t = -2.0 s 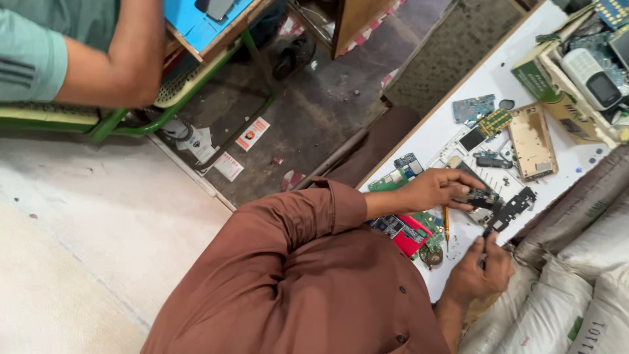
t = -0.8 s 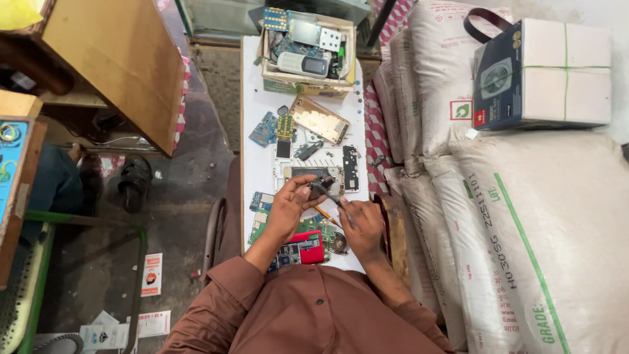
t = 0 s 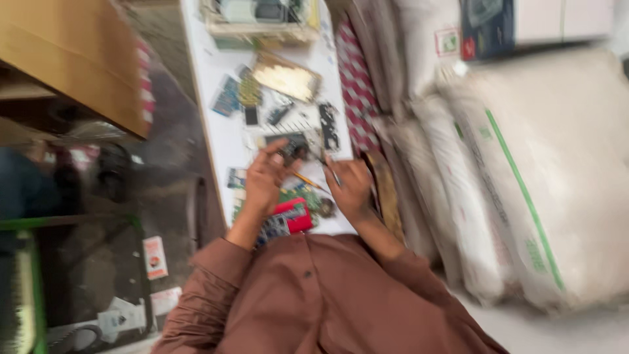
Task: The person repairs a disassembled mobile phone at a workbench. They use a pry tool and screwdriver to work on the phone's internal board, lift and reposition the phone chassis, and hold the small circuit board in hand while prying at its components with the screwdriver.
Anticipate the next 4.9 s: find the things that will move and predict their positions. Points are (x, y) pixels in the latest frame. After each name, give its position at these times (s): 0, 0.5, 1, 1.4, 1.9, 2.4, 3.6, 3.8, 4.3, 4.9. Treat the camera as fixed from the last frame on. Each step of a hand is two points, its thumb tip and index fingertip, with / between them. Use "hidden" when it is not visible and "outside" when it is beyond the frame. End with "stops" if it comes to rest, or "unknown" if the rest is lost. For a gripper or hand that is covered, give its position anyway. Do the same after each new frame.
small phone circuit board: (293, 148) (303, 162) (301, 165) (297, 168) (302, 173) (301, 172) (305, 175) (305, 183) (316, 220) (315, 231)
gray and black toothbrush: (330, 168) (322, 176) (318, 181) (320, 175) (330, 178) (324, 178) (316, 189) (323, 198) (336, 232) (334, 246)
left hand: (279, 149)/(286, 137) (289, 168)/(294, 155) (286, 173)/(292, 159) (284, 171)/(293, 160) (293, 174)/(300, 163) (288, 175)/(294, 166) (293, 174)/(303, 163) (296, 180)/(305, 167) (302, 218)/(310, 205) (302, 224)/(310, 216)
right hand: (324, 168)/(326, 154) (330, 183)/(329, 176) (323, 187)/(322, 178) (323, 179)/(324, 170) (329, 179)/(329, 169) (326, 181)/(327, 173) (318, 192)/(317, 183) (319, 197)/(318, 189) (337, 232)/(337, 225) (335, 246)/(332, 240)

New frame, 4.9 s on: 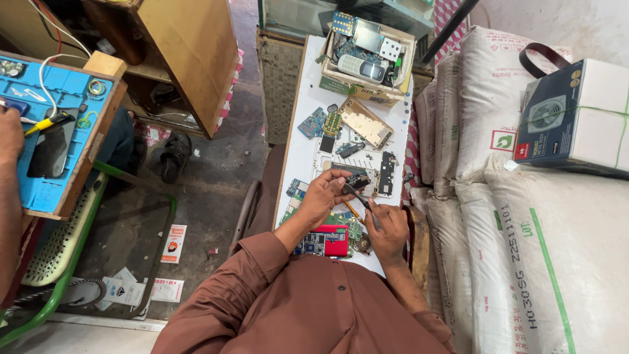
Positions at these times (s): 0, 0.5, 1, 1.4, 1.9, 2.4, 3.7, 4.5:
small phone circuit board: (356, 183) (360, 184) (362, 188) (360, 189) (361, 190) (362, 192) (363, 193) (366, 197)
gray and black toothbrush: (367, 206) (382, 204) (383, 205) (381, 206) (382, 207) (383, 210) (387, 208) (399, 209)
left hand: (348, 171)/(356, 169) (353, 171)/(360, 170) (356, 176)/(363, 175) (355, 178)/(361, 178) (357, 179)/(363, 178) (361, 181)/(366, 178) (353, 184)/(358, 180) (358, 199)/(363, 187)
right hand: (366, 209)/(369, 195) (380, 205)/(386, 194) (381, 206)/(387, 193) (380, 208)/(385, 196) (380, 209)/(386, 197) (380, 210)/(386, 198) (388, 214)/(392, 203) (398, 217)/(401, 208)

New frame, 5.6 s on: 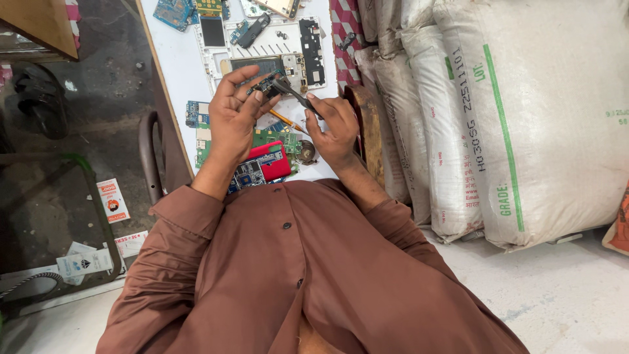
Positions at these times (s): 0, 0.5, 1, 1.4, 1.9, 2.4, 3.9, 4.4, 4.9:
small phone circuit board: (269, 87) (280, 94) (323, 133) (332, 146) (326, 140) (317, 137) (325, 150) (325, 145) (323, 137)
gray and black toothbrush: (304, 100) (320, 111) (370, 132) (390, 160) (383, 158) (378, 144) (368, 183) (373, 175) (374, 147)
left hand: (260, 93)/(255, 70) (274, 102)/(272, 77) (306, 144)/(317, 107) (314, 149)/(316, 133) (310, 150)/(298, 135) (296, 141)/(291, 128) (312, 157)/(307, 145) (306, 154)/(302, 142) (295, 144)/(300, 137)
right hand: (308, 111)/(311, 94) (306, 107)/(315, 86) (332, 131)/(334, 108) (349, 148)/(347, 136) (339, 143)/(345, 131) (337, 141)/(338, 130) (336, 151)/(340, 141) (339, 144)/(343, 129) (341, 130)/(344, 117)

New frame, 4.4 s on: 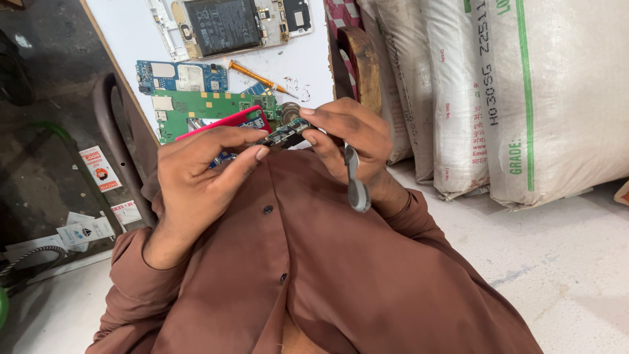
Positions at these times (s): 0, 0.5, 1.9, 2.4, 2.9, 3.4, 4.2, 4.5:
small phone circuit board: (286, 134) (286, 120) (286, 130) (277, 117) (257, 113) (255, 97) stops
gray and black toothbrush: (354, 175) (357, 132) (348, 90) (375, 57) (369, 49) (361, 47) (336, 39) (335, 46)
left hand: (261, 147)/(253, 131) (248, 132)/(255, 120) (285, 167)/(270, 92) (281, 153)/(258, 86) (266, 143)/(235, 80) (264, 130)/(229, 69) stops
right hand: (306, 132)/(309, 111) (309, 109)/(313, 90) (306, 113)/(306, 71) (337, 76)/(329, 59) (337, 68)/(331, 52) (333, 66)/(322, 58) (315, 52)/(309, 40) (314, 64)/(305, 54)

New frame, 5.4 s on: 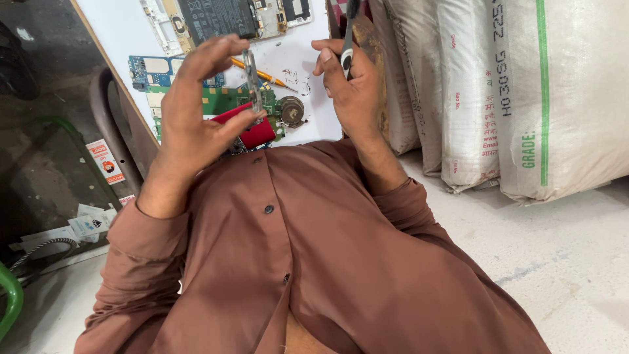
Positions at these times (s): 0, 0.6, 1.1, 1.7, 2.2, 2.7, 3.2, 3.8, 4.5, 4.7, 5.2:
small phone circuit board: (253, 81) (280, 36) (285, 22) (285, 12) (283, 8) outside outside outside outside stops
gray and black toothbrush: (349, 39) (367, 35) (370, 31) (355, 26) (352, 25) (353, 21) (353, 21) (324, 24) (316, 26) (315, 26) (320, 23)
left hand: (265, 111)/(224, 45) (284, 72)/(272, 3) (279, 56)/outside (276, 45)/outside (277, 40)/outside (277, 27)/outside (280, 26)/outside (284, 25)/outside (283, 30)/outside (283, 30)/outside (290, 30)/outside
right hand: (324, 53)/(316, 46) (344, 45)/(334, 39) (346, 44)/(336, 38) (338, 36)/(330, 32) (337, 37)/(329, 33) (337, 36)/(327, 33) (337, 38)/(327, 34) (316, 41)/(313, 21) (308, 44)/(304, 25) (309, 44)/(302, 26) (311, 39)/(301, 28)

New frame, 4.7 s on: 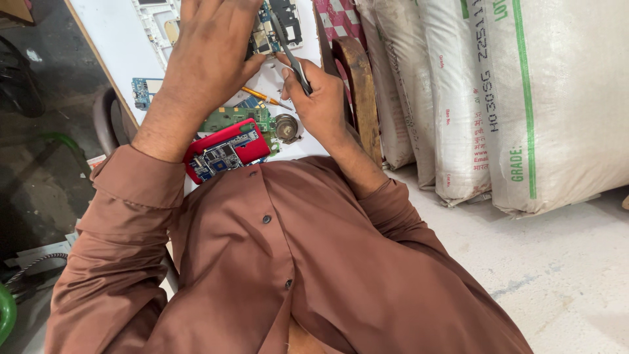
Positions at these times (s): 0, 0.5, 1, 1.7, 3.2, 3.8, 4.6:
gray and black toothbrush: (290, 55) (295, 52) (297, 50) (302, 51) (295, 27) (295, 12) (309, 30)
left hand: (258, 59)/outside (263, 60)/outside (262, 60)/(258, 2) (260, 62)/(259, 17) (259, 68)/(244, 11) (257, 65)/(240, 14) (254, 65)/(241, 16)
right hand: (285, 71)/(278, 55) (286, 67)/(277, 57) (288, 67)/(279, 58) (291, 67)/(282, 56) (325, 26)/(303, 30) (321, 11)/(300, 11) (325, 50)/(317, 24)

